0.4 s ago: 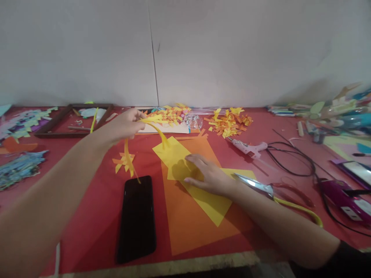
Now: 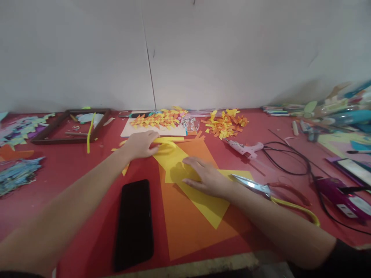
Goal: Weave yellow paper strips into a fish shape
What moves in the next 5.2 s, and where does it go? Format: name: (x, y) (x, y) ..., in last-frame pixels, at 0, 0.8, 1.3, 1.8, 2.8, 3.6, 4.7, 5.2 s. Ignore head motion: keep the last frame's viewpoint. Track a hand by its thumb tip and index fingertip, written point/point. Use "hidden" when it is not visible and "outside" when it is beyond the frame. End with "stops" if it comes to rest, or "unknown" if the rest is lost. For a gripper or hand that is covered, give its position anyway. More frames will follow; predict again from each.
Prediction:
bunch of thin yellow paper strips: (155, 142) (158, 145) (142, 148) stops
long wide yellow paper strip: (196, 176) (196, 176) (196, 176) (191, 176) (198, 166) (206, 174) (201, 163) (208, 162)
left hand: (156, 144)/(157, 138) (163, 150)/(161, 142) (164, 150)/(160, 145) (178, 182)/(170, 175) (169, 169)/(170, 167) (173, 180)/(175, 179) (178, 178)/(174, 171) (180, 181)/(176, 172)
right hand: (184, 180)/(181, 163) (184, 180)/(181, 164) (187, 178)/(186, 165) (185, 180)/(184, 171) (179, 183)/(179, 167) (184, 175)/(180, 177) (181, 175)/(180, 174) (181, 171)/(182, 177)

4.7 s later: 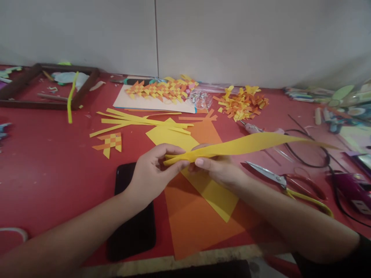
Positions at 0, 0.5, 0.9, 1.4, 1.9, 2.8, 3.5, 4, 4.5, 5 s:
long wide yellow paper strip: (233, 147) (242, 146) (241, 143) (235, 138) (233, 135) (243, 135) (244, 135) (244, 134) (240, 126) (244, 135)
left hand: (189, 163)/(182, 154) (192, 167)/(184, 155) (191, 162)/(187, 160) (188, 159)/(182, 160) (187, 158)/(181, 156) (183, 153)/(176, 154) (182, 149)/(174, 155) (184, 154)/(174, 154) (167, 141)/(158, 140) (194, 173)/(188, 161)
right hand: (194, 160)/(190, 158) (192, 155)/(192, 162) (193, 154)/(194, 160) (194, 153)/(194, 157) (198, 149)/(200, 152) (205, 143)/(205, 148) (205, 142)/(204, 147) (205, 143)/(205, 148) (221, 129)/(221, 136) (189, 169)/(191, 173)

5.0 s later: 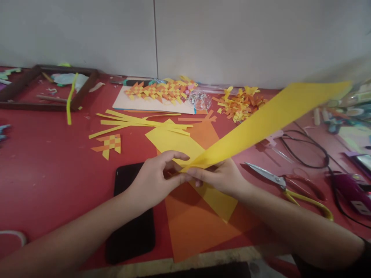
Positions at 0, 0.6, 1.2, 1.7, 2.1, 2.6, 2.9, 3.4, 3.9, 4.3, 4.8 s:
long wide yellow paper strip: (242, 137) (213, 145) (205, 156) (201, 160) (200, 164) (199, 167) (198, 166) (192, 179) (188, 186) (179, 198) (173, 205)
left hand: (193, 175)/(187, 162) (195, 179)/(184, 176) (197, 191)/(201, 176) (192, 181)/(199, 175) (194, 188)/(205, 173) (192, 190)/(204, 174) (191, 189)/(203, 174) (188, 202)/(204, 173) (193, 191)/(201, 177) (189, 181)/(196, 180) (189, 181)/(193, 181)
right hand: (188, 170)/(190, 175) (196, 160)/(202, 167) (200, 155)/(202, 160) (201, 155)/(204, 161) (200, 158)/(204, 164) (205, 154)/(207, 159) (205, 154)/(207, 159) (201, 158)/(204, 163) (196, 163)/(202, 169) (193, 165)/(199, 172) (194, 163)/(202, 168)

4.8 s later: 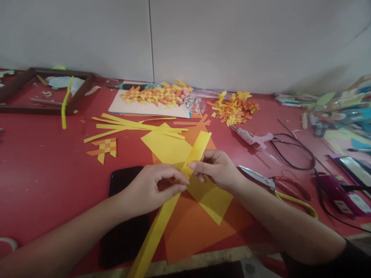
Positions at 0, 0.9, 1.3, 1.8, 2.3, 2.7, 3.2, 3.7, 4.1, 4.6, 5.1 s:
long wide yellow paper strip: (167, 208) (162, 214) (156, 219) (155, 214) (158, 210) (158, 212) (199, 206) (220, 209) (216, 218) (214, 221) (200, 193)
left hand: (182, 184)/(187, 185) (179, 182)/(191, 175) (178, 185)/(189, 175) (181, 181)/(189, 174) (180, 178)/(186, 169) (182, 182)/(188, 172) (187, 193)/(194, 168) (182, 168)/(178, 167) (185, 178)/(176, 181) (183, 176)/(176, 185) (160, 149)/(156, 154)
right hand: (187, 167)/(196, 171) (189, 161)/(196, 168) (192, 156)/(200, 164) (190, 159)/(197, 166) (187, 166)/(193, 166) (198, 152)/(206, 156) (198, 147)/(200, 152) (191, 167)/(197, 172) (187, 166)/(189, 167) (183, 174)/(185, 175) (188, 174)/(190, 173)

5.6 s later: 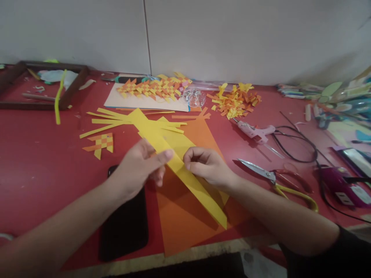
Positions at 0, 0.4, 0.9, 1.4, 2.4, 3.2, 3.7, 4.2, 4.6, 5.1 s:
long wide yellow paper strip: (178, 166) (174, 166) (155, 145) (150, 140) (211, 213) (216, 218) (206, 208) (171, 161) (180, 169) (148, 144)
left hand: (176, 155)/(161, 147) (180, 161)/(175, 163) (154, 132)/(149, 137) (137, 120)/(128, 131) (186, 173)/(173, 173) (185, 172)/(179, 177) (173, 156)/(168, 160) (128, 119)/(124, 132) (187, 170)/(178, 167) (138, 129)/(130, 134)
right hand: (186, 167)/(188, 167) (183, 169)/(187, 169) (188, 167)/(191, 166) (201, 149)/(202, 154) (187, 159)/(189, 160) (183, 169)/(188, 170) (184, 168)/(189, 167) (186, 168)/(188, 167) (184, 170)/(187, 167) (188, 166)/(190, 164)

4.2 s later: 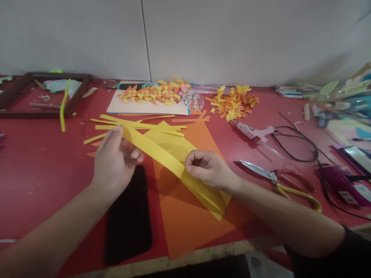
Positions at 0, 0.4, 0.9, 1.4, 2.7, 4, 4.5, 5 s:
long wide yellow paper strip: (173, 164) (181, 172) (150, 148) (177, 172) (216, 179) (195, 199) (197, 218) (195, 221)
left hand: (130, 125)/(126, 137) (188, 172)/(179, 170) (140, 134)/(132, 139) (193, 190)/(189, 197) (174, 161)/(169, 159) (171, 150)/(170, 148) (187, 171)/(181, 174) (180, 173)/(177, 182)
right hand: (188, 170)/(189, 169) (185, 172)/(188, 170) (189, 169)/(191, 167) (189, 157)/(186, 169) (206, 151)/(201, 178) (184, 171)/(192, 176) (182, 165)/(187, 170) (183, 172)/(186, 177)

